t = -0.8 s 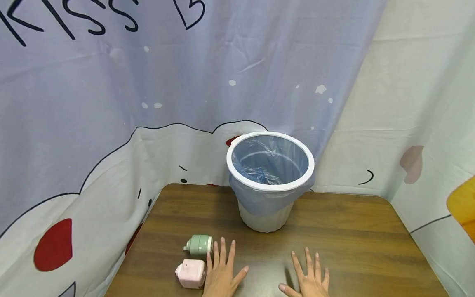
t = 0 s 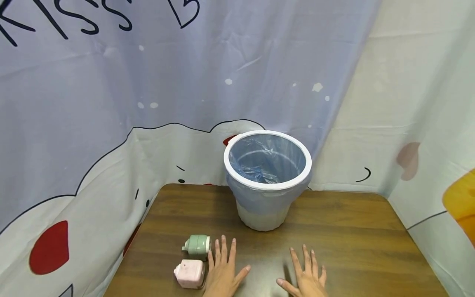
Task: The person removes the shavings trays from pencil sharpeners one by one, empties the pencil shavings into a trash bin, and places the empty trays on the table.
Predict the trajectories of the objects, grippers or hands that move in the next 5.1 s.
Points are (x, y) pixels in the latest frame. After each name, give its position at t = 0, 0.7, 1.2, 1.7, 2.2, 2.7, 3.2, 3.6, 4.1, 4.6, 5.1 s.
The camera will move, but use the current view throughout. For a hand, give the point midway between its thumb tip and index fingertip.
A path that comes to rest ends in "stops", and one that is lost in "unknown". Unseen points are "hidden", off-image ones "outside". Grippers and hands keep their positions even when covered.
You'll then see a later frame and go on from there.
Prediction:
white trash bin with blue liner: (266, 180) (266, 180) (266, 180) (266, 180) (266, 180) (267, 180) (267, 180) (267, 181) (266, 184) (266, 188) (266, 194)
right hand: (281, 259) (280, 249) (281, 227) (284, 216) (284, 210) (283, 210) (282, 211) (282, 213) (282, 217) (283, 221) (283, 229)

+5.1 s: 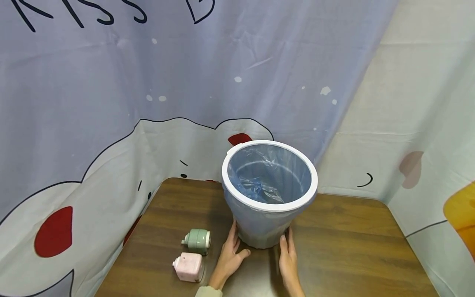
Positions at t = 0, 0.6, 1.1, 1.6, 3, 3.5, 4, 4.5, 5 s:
white trash bin with blue liner: (268, 193) (268, 200) (271, 204) stops
left hand: (239, 232) (238, 241) (239, 246) (240, 248) (236, 245) (217, 245) (198, 246) (191, 249) (194, 250)
right hand: (283, 229) (284, 239) (287, 246) (289, 246) (288, 249) (267, 259) (251, 263) (244, 265) (240, 267)

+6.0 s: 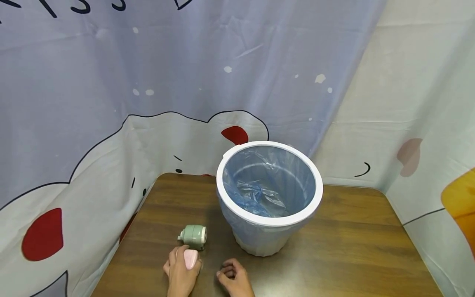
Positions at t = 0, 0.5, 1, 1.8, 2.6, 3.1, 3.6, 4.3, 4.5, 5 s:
right hand: (218, 266) (210, 269) (204, 271) (197, 269) (194, 265) stops

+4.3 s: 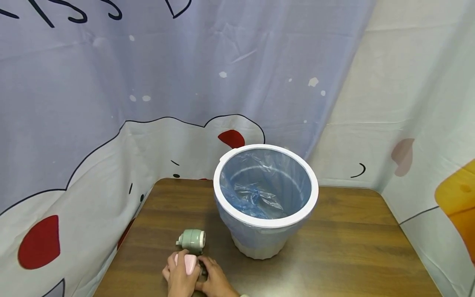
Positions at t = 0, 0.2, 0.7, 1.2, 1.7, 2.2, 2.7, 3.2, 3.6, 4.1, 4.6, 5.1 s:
right hand: (191, 267) (191, 268) (191, 269) (191, 270) (192, 270) (192, 270) (195, 270) (198, 270) (201, 271) (202, 271) (205, 270) (206, 270)

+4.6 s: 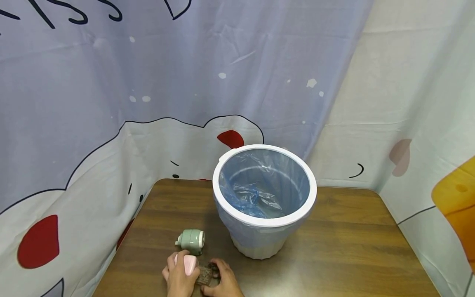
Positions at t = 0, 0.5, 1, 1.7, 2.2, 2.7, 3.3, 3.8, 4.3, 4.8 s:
clear shavings tray: (205, 276) (206, 276) (209, 276) (210, 277) (214, 278) (219, 279) (225, 276) (233, 277) (239, 278) (243, 278)
right hand: (204, 270) (205, 270) (209, 270) (213, 272) (216, 273) (221, 274) (229, 271) (235, 272) (242, 274) (247, 272)

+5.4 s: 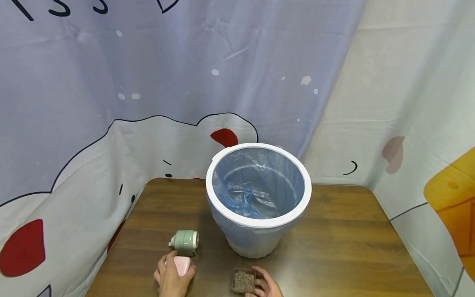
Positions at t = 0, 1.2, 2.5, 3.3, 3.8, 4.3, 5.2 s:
clear shavings tray: (243, 280) (258, 278) (274, 275) (282, 274) (285, 272) (287, 271) (292, 268)
left hand: (183, 257) (186, 253) (188, 251) (189, 249) (188, 247) (190, 243) (193, 237)
right hand: (248, 276) (261, 273) (276, 270) (284, 269) (287, 269) (289, 267) (294, 266)

